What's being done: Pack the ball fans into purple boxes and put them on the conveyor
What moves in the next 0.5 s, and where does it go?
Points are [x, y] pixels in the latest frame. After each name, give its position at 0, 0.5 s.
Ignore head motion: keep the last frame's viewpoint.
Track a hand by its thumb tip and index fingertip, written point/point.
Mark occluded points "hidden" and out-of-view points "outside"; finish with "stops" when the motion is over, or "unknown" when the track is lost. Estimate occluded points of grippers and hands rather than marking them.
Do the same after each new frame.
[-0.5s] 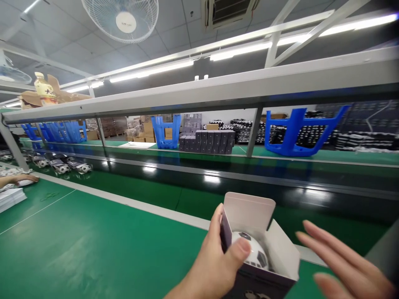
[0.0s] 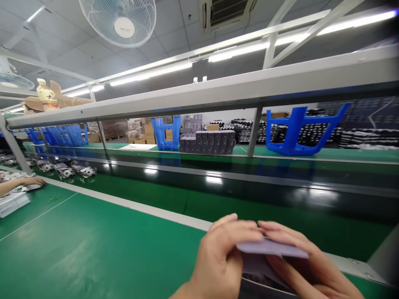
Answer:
purple cardboard box: [267, 267] [259, 280]
left hand: [244, 253]/[260, 234] [259, 278]/[260, 252]

